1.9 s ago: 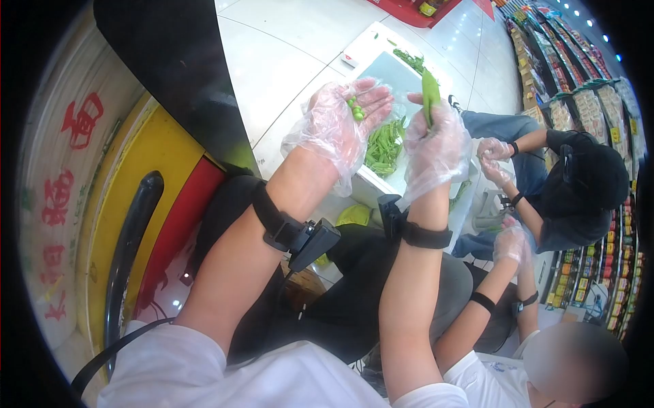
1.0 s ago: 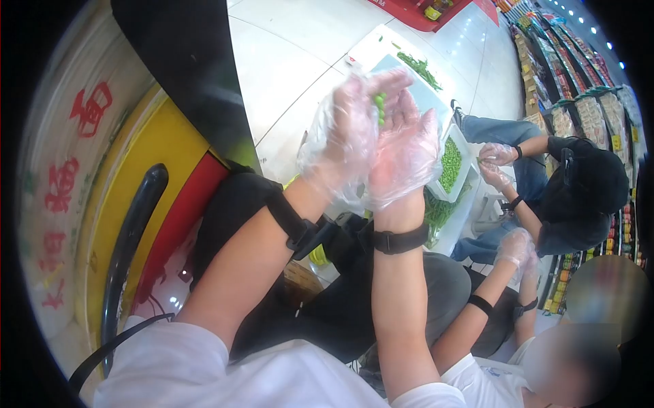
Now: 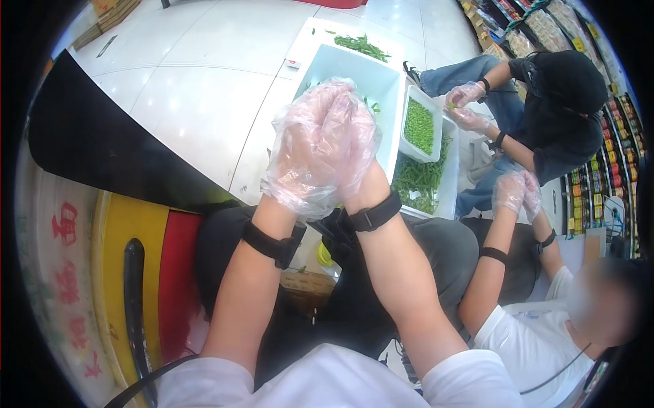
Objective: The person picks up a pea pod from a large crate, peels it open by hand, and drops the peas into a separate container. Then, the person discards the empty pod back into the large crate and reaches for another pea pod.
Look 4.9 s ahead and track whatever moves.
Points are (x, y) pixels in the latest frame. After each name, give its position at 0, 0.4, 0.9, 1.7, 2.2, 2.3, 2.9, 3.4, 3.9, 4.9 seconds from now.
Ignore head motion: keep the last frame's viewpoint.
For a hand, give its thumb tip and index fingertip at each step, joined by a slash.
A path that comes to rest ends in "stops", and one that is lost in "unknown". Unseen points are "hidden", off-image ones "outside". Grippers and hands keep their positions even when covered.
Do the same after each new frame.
green pea pod: hidden hidden hidden hidden hidden hidden hidden (432, 98) (336, 96) (382, 92)
left hand: (345, 109)/(348, 91) (317, 94)/(327, 86) (314, 85)/(319, 82) (345, 145)/(333, 133) (355, 161)/(331, 144) (359, 161)/(334, 144) (352, 169)/(350, 150) (353, 121)/(345, 122) (325, 79)/(332, 85) (358, 95)/(346, 79)
right hand: (351, 89)/(329, 96) (402, 111)/(396, 119) (430, 141)/(436, 138) (406, 186)/(409, 188) (398, 198)/(399, 200) (399, 195)/(401, 198) (440, 163)/(444, 166) (429, 106)/(432, 105) (350, 85)/(349, 83) (373, 99)/(379, 93)

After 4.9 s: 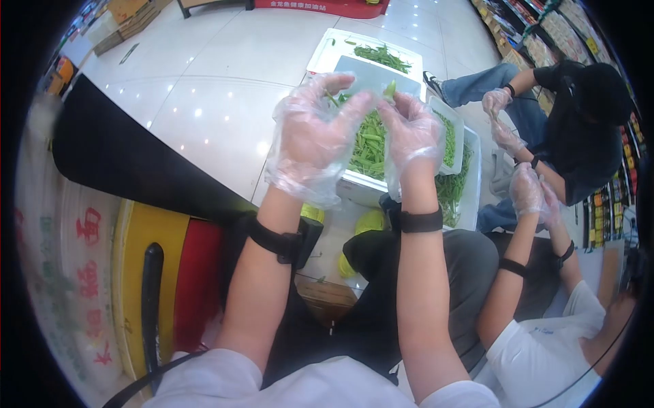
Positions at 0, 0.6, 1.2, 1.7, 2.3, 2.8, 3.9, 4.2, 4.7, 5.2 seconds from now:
green pea pod: (389, 94) (342, 112) (345, 111) (343, 114) (336, 115) (331, 111) (339, 123) (344, 121) (344, 117) (344, 114)
left hand: (360, 96)/(348, 80) (342, 125)/(339, 106) (343, 124)/(336, 110) (333, 113)/(336, 101) (325, 125)/(326, 111) (318, 114)/(314, 112) (333, 129)/(332, 121) (332, 125)/(329, 118) (339, 114)/(338, 112) (346, 115)/(350, 117)
right hand: (379, 101)/(387, 96) (345, 128)/(349, 113) (341, 126)/(350, 115) (340, 125)/(348, 112) (337, 130)/(342, 115) (340, 123)/(344, 111) (348, 128)/(347, 122) (353, 124)/(350, 118) (353, 114)/(349, 110) (352, 116)/(354, 113)

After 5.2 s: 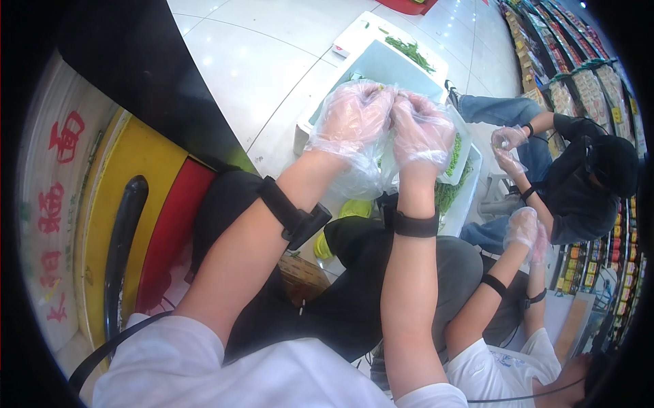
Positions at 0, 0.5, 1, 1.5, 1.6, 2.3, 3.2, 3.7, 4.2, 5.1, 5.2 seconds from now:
left hand: (390, 93)/(391, 97) (373, 76)/(391, 88) (352, 62)/(375, 73) (353, 62)/(374, 70) (358, 64)/(376, 71) (359, 72)/(373, 67) (374, 78)/(382, 74) (372, 85)/(381, 77) (378, 87)/(380, 77) (365, 85)/(372, 77) (364, 76)/(372, 74)
right hand: (399, 96)/(399, 94) (402, 91)/(396, 86) (428, 88)/(422, 82) (426, 90)/(421, 86) (424, 93)/(420, 90) (395, 93)/(402, 85) (394, 95)/(402, 83) (393, 94)/(405, 86) (389, 94)/(402, 86) (392, 94)/(401, 84) (407, 92)/(413, 83)

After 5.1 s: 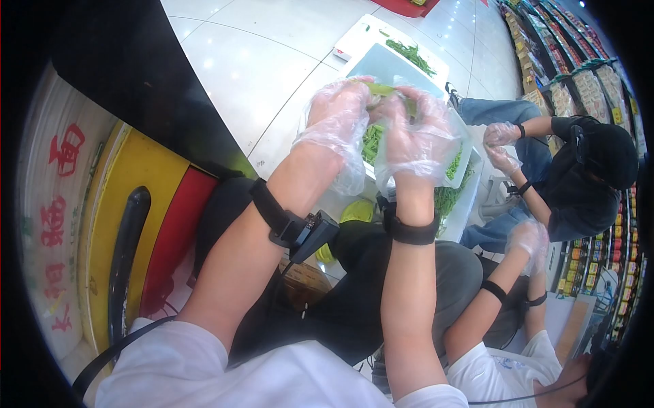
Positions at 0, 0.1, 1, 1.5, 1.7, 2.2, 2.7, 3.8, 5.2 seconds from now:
small handful of shelled peas: hidden (370, 104) (384, 99) hidden hidden hidden hidden hidden hidden
left hand: (366, 92)/(373, 83) (366, 83)/(373, 80) (345, 52)/(399, 66) (375, 67)/(403, 63) (355, 51)/(395, 58) (321, 30)/(367, 48) (326, 27)/(368, 50) (372, 164)/(379, 136) (401, 151)/(392, 132)
right hand: (394, 100)/(402, 90) (408, 99)/(414, 89) (424, 97)/(396, 78) (420, 99)/(401, 102) (423, 92)/(412, 113) (420, 119)/(416, 123) (407, 181)/(408, 183) (415, 182)/(416, 184) (443, 184)/(448, 184)

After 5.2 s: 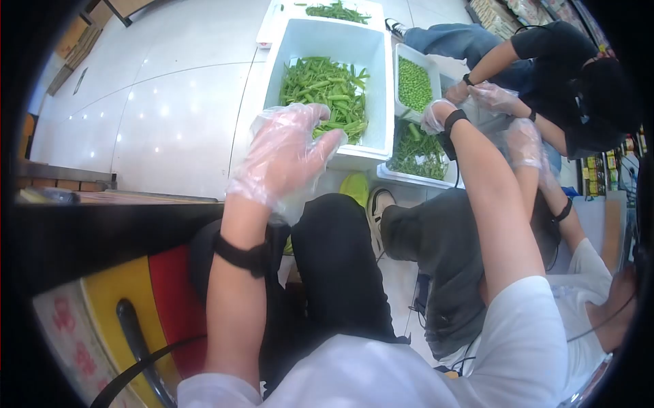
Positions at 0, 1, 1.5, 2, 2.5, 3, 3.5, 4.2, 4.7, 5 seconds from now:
plump green pea pod: hidden hidden hidden (339, 50) (216, 94) (255, 73) (272, 94) (271, 117) (275, 117) (268, 99)
left hand: (336, 136)/(320, 117) (327, 186)/(323, 154) (350, 154)/(340, 147) (316, 100)/(299, 89) (180, 88)/(194, 79) (218, 78)/(226, 71) (273, 120)/(261, 97) (272, 152)/(264, 127) (278, 150)/(269, 129) (267, 129)/(261, 108)
right hand: (423, 126)/(429, 123) (392, 143)/(395, 147) (408, 134)/(410, 134) (343, 70)/(347, 60) (219, 108)/(213, 74) (246, 86)/(249, 57) (282, 81)/(285, 67) (272, 95)/(272, 91) (275, 92)/(279, 90) (265, 109)/(268, 80)

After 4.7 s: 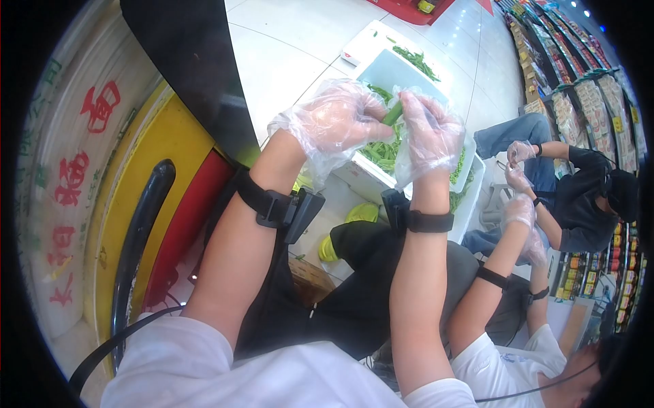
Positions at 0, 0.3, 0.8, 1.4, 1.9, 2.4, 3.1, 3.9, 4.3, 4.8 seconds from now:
plump green pea pod: (393, 113) (404, 99) (414, 105) (413, 108) (413, 108) (417, 110) (422, 119) (410, 98) (418, 101) (416, 102)
left hand: (388, 135)/(378, 119) (395, 116)/(392, 101) (399, 124)/(401, 106) (399, 127)/(393, 111) (403, 125)/(397, 119) (409, 131)/(405, 120) (408, 142)/(408, 132) (407, 108)/(408, 90) (410, 114)/(409, 97) (406, 115)/(403, 104)
right hand: (405, 97)/(404, 98) (400, 103)/(407, 87) (415, 103)/(421, 95) (422, 99)/(425, 94) unknown

